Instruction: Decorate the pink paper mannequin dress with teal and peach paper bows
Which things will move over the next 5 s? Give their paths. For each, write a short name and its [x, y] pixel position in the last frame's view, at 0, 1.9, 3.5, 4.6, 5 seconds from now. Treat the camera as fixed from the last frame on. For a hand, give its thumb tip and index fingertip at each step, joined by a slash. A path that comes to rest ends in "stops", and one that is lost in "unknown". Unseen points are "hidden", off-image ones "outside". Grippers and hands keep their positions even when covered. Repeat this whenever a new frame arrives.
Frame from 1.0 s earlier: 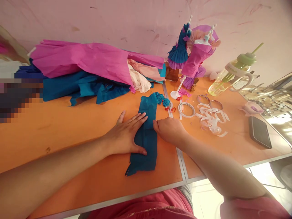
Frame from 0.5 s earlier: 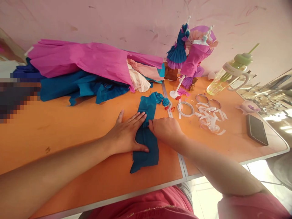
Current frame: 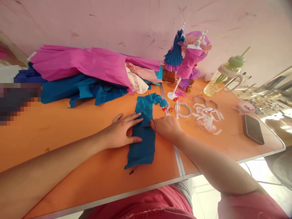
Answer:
teal paper piece for a bow: [142, 146] [147, 154] [138, 136] [135, 123] [126, 114]
teal paper offcut: [145, 107] [147, 109] hidden [114, 93] [114, 93]
yellow thread snips: [149, 125] [149, 127] [171, 120] stops
left hand: [142, 140]/[143, 118] [146, 148]/[146, 120] [133, 92]/[135, 93] [133, 141]/[134, 143] [138, 143]/[139, 139]
right hand: [153, 121]/[159, 126] [152, 123]/[158, 127] [150, 153]/[149, 143] [148, 137]/[147, 137] [191, 116]/[188, 116]

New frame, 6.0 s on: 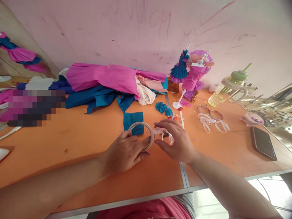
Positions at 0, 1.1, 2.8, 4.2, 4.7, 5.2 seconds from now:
yellow thread snips: hidden hidden [159, 145] [156, 137] [184, 133] [211, 106]
tangle of white tape backing: [165, 135] [166, 142] [189, 140] [187, 142] [186, 143] [204, 116]
left hand: [146, 149]/[153, 137] [143, 147]/[143, 147] unknown
right hand: [158, 140]/[157, 126] [168, 129]/[162, 128] [161, 150]/[158, 147] [154, 143]/[156, 143] [186, 148]/[180, 132] [212, 113]/[217, 100]

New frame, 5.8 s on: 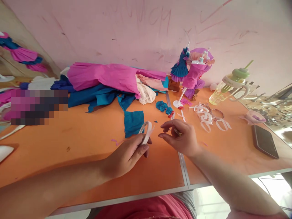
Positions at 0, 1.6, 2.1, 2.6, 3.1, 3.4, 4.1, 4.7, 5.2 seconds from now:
yellow thread snips: [177, 132] [169, 137] [171, 133] [157, 134] [151, 139] [152, 140] [150, 141] [180, 118] [189, 128]
white tape roll: [146, 133] [146, 141] [147, 134] [141, 130] [143, 131] [144, 131] [143, 133] [154, 148] [157, 151]
left hand: [146, 146]/[148, 146] [149, 151]/[149, 153] [145, 139]/[143, 150] [137, 135]/[142, 143] [141, 138]/[142, 149] [142, 141]/[142, 150] [145, 143]/[146, 150] [153, 162]/[155, 163] [151, 162]/[155, 162]
right hand: [159, 136]/[162, 129] [159, 137]/[159, 138] [157, 135]/[161, 127] [159, 134]/[159, 142] [154, 136]/[157, 148] [153, 138]/[158, 148] [150, 141]/[156, 148] [179, 124]/[183, 126] [191, 131]/[194, 130]

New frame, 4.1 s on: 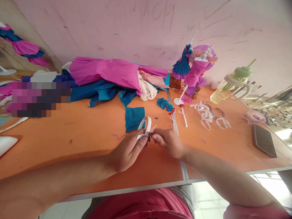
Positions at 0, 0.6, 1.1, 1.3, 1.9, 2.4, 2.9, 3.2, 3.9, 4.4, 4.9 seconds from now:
teal paper piece for a bow: [135, 118] [135, 118] [135, 118] [135, 118] [135, 118] [138, 118] [150, 124] [148, 125] [149, 126] [150, 127] [149, 129]
yellow thread snips: [151, 135] [181, 115] [189, 125] [189, 126] [195, 129] stops
white tape roll: [145, 127] [155, 142] [157, 146] [157, 146] [160, 124] [186, 109] stops
left hand: [146, 137]/[147, 144] [153, 156]/[155, 157] [151, 156]/[155, 156] [151, 156]/[154, 156] [148, 141]/[150, 128] [134, 129]/[134, 130] [144, 141]/[147, 140] [145, 141]/[145, 141] [142, 138]/[145, 137] stops
right hand: [151, 135]/[156, 143] [180, 120]/[183, 122] [191, 128]/[194, 128] [193, 130]/[196, 127] [170, 129]/[166, 128] [191, 115]/[188, 114] [152, 140]/[149, 141] [155, 139]/[152, 141] [156, 137]/[154, 138] stops

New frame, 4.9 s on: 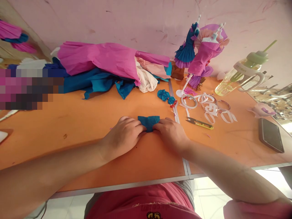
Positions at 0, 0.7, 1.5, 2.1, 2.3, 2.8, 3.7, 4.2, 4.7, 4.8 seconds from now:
teal paper piece for a bow: [149, 123] [149, 127] [149, 131] [143, 128] [142, 129] [145, 129] [151, 131] [153, 127] [147, 111] [146, 109]
left hand: [141, 131]/[145, 130] [142, 130]/[144, 130] [139, 130]/[144, 133] [144, 132]/[147, 134] [143, 132]/[146, 135] [142, 134]/[146, 139] [147, 130]/[150, 132] [147, 128]/[150, 130] [143, 117]/[144, 117] [143, 116]/[144, 116]
right hand: [156, 130]/[155, 132] [158, 129]/[156, 129] [150, 133]/[151, 131] [154, 132]/[151, 133] [154, 132]/[152, 134] [153, 136]/[155, 139] [168, 108]/[165, 107] [164, 128]/[154, 125] [174, 119]/[172, 119] [174, 118]/[173, 118]

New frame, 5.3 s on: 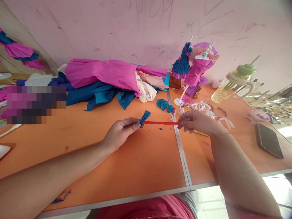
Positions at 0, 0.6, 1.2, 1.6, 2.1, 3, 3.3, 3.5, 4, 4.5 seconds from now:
teal paper piece for a bow: [144, 119] [150, 134] [150, 131] [149, 129] [148, 126] [148, 126] [147, 128] [147, 127] [149, 132] [150, 136]
thin red strip: [161, 123] [157, 137] [154, 136] [153, 136] [145, 137] [146, 130] [145, 129] [145, 130] [145, 137] [146, 139]
left hand: [140, 125]/[141, 124] [146, 138]/[149, 141] [145, 137]/[149, 135] [144, 135]/[149, 133] [146, 131]/[145, 133] [146, 133]/[147, 134] [144, 131]/[146, 132] [143, 129]/[145, 130] [145, 134]/[145, 138] [145, 137]/[145, 143]
right hand: [181, 125]/[179, 124] [156, 140]/[148, 134] [158, 141]/[148, 136] [154, 139]/[150, 136] [151, 141]/[150, 140] [150, 135]/[144, 130] [151, 136]/[145, 132] [148, 135]/[149, 129] [148, 135]/[147, 133] [145, 140]/[148, 137]

